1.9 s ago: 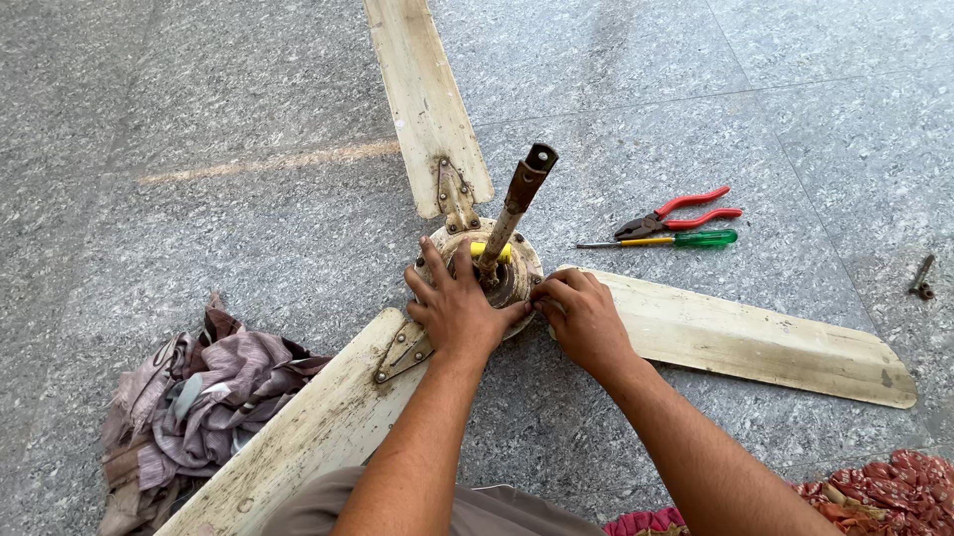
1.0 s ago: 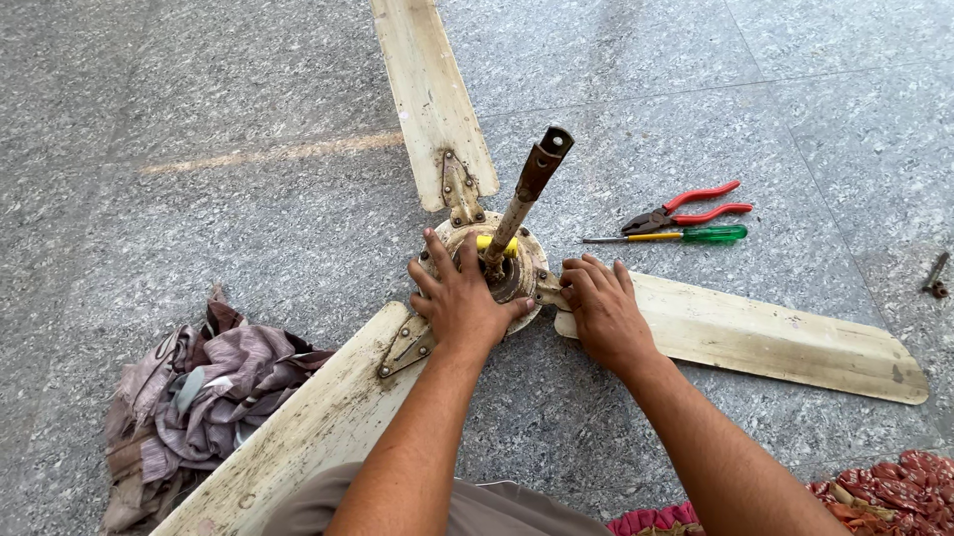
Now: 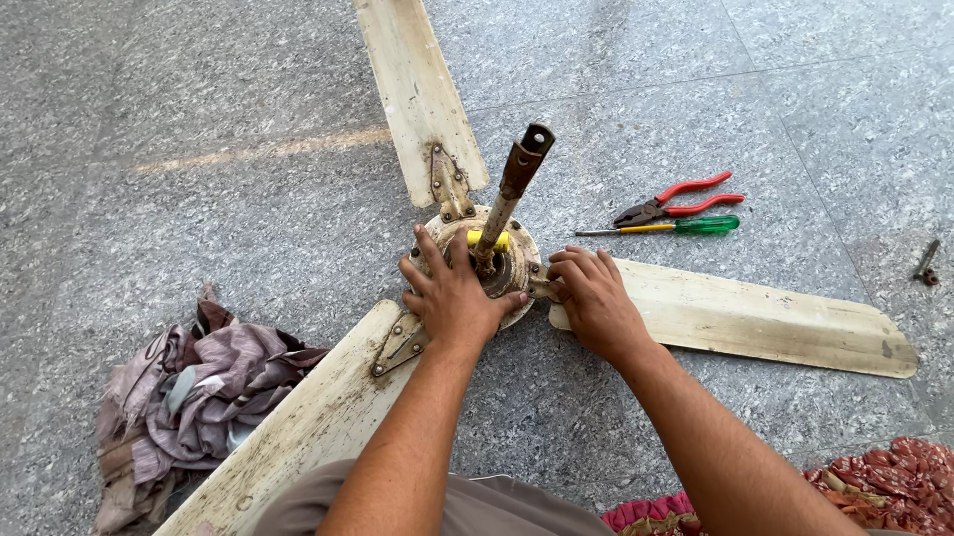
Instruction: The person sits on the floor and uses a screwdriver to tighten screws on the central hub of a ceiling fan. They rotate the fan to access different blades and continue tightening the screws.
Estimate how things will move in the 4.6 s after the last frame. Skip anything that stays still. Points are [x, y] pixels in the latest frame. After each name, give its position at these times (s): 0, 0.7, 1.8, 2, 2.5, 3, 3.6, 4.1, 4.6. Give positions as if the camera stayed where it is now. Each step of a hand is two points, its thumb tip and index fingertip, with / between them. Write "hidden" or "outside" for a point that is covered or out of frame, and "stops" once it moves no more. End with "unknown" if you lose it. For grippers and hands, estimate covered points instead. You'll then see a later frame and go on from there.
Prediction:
right hand: [552, 284]/[549, 273] [532, 295]/[528, 283] [531, 293]/[532, 285] [530, 295]/[534, 289] [530, 294]/[530, 282] [530, 299]/[533, 287] [532, 290]/[535, 282] stops

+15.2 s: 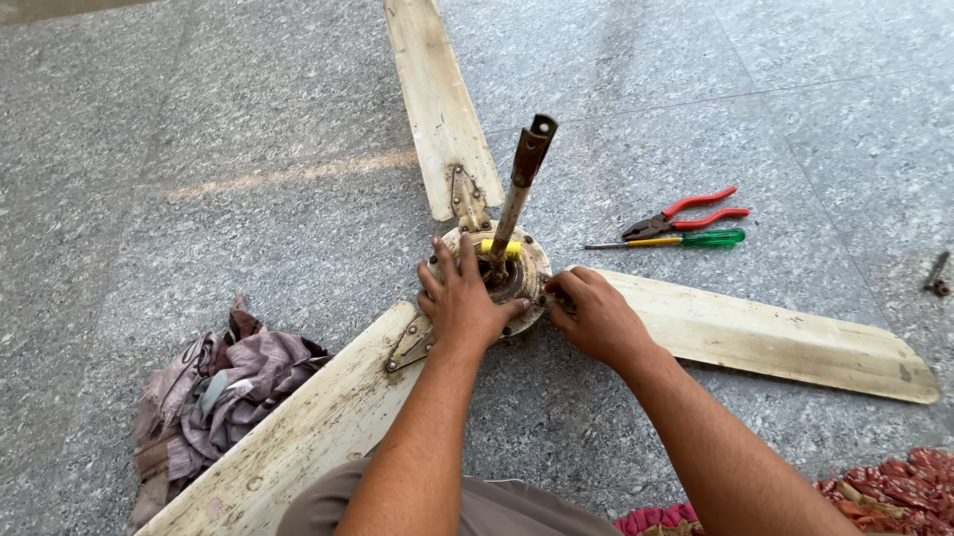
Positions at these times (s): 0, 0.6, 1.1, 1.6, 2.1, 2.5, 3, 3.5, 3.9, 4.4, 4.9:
green-handled screwdriver: [678, 240] [678, 240] [678, 240] [678, 240] [657, 241] [654, 251] [696, 221] [667, 226] [639, 262] [647, 263] [639, 265]
left hand: [529, 308]/[462, 235] [544, 308]/[485, 262] [621, 306]/[603, 268] [630, 271]/[619, 235] [619, 255]/[622, 242] [616, 255]/[618, 254] [642, 234]/[644, 229] [629, 245]/[629, 234] [590, 281]/[582, 268] [528, 326]/[470, 252] [533, 324]/[478, 250]
right hand: [552, 301]/[553, 293] [594, 319]/[596, 289] [624, 297]/[637, 253] [644, 266]/[665, 223] [649, 264]/[656, 231] [662, 263]/[651, 245] [714, 214]/[756, 172] [699, 210]/[723, 184] [665, 236]/[670, 227] [675, 246]/[686, 238] [665, 254]/[672, 236]

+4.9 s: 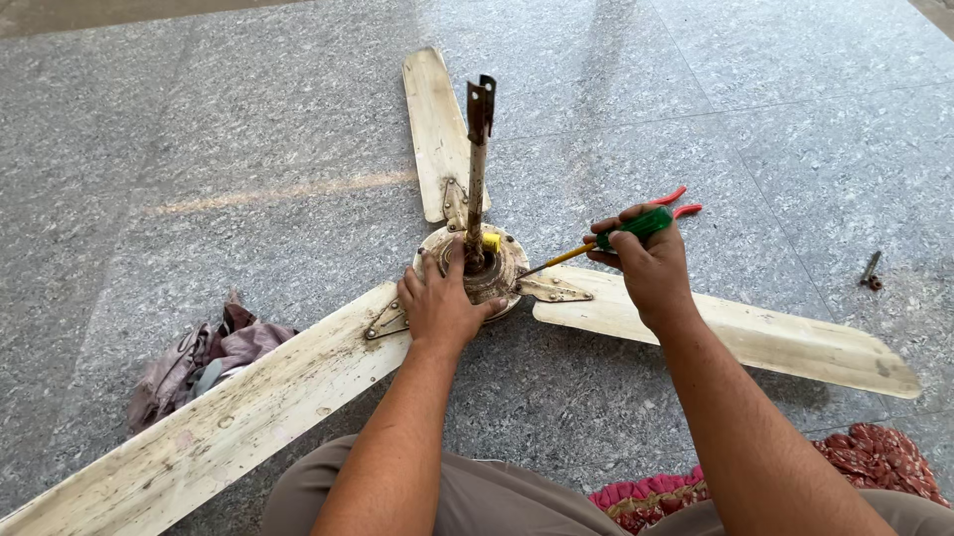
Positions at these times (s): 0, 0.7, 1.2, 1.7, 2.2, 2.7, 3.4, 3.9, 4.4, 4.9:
green-handled screwdriver: [595, 244] [589, 253] [586, 255] [575, 252] [563, 248] [560, 251] [552, 253] [549, 248] [546, 251] [551, 245]
left hand: [506, 306]/[456, 239] [504, 309]/[454, 240] [505, 311]/[440, 250] stops
right hand: [617, 235]/[622, 219] [613, 243]/[612, 223] [611, 245]/[610, 226] [590, 241]/[591, 224] [555, 242]/[584, 190] [566, 224]/[578, 212] [570, 227]/[560, 214] [557, 228]/[560, 181] [551, 227]/[560, 207] [571, 218]/[569, 175]

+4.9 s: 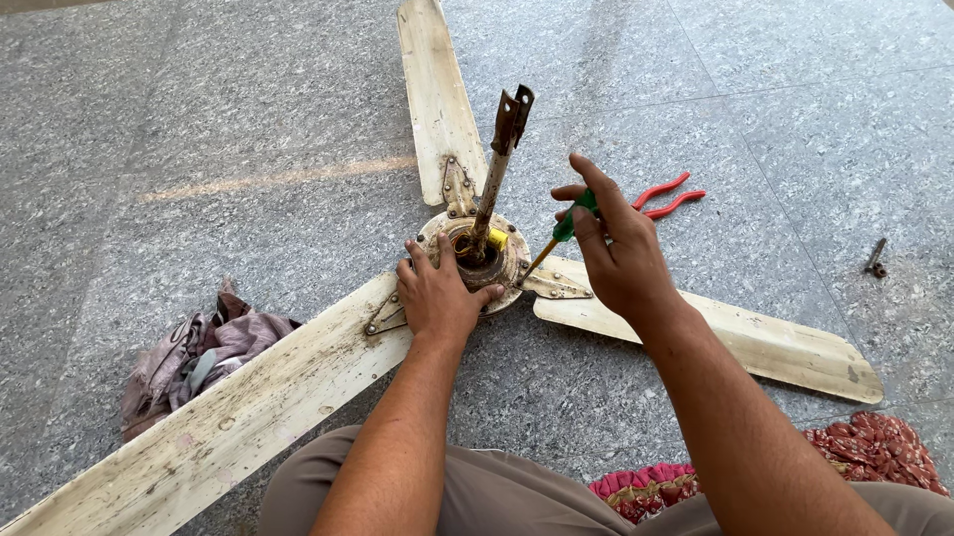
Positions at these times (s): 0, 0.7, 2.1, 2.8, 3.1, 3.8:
right hand: [577, 210]/[575, 165] [561, 213]/[577, 209] [573, 209]/[570, 186] [570, 210]/[569, 180] [566, 215]/[568, 194] [559, 216]/[571, 200]

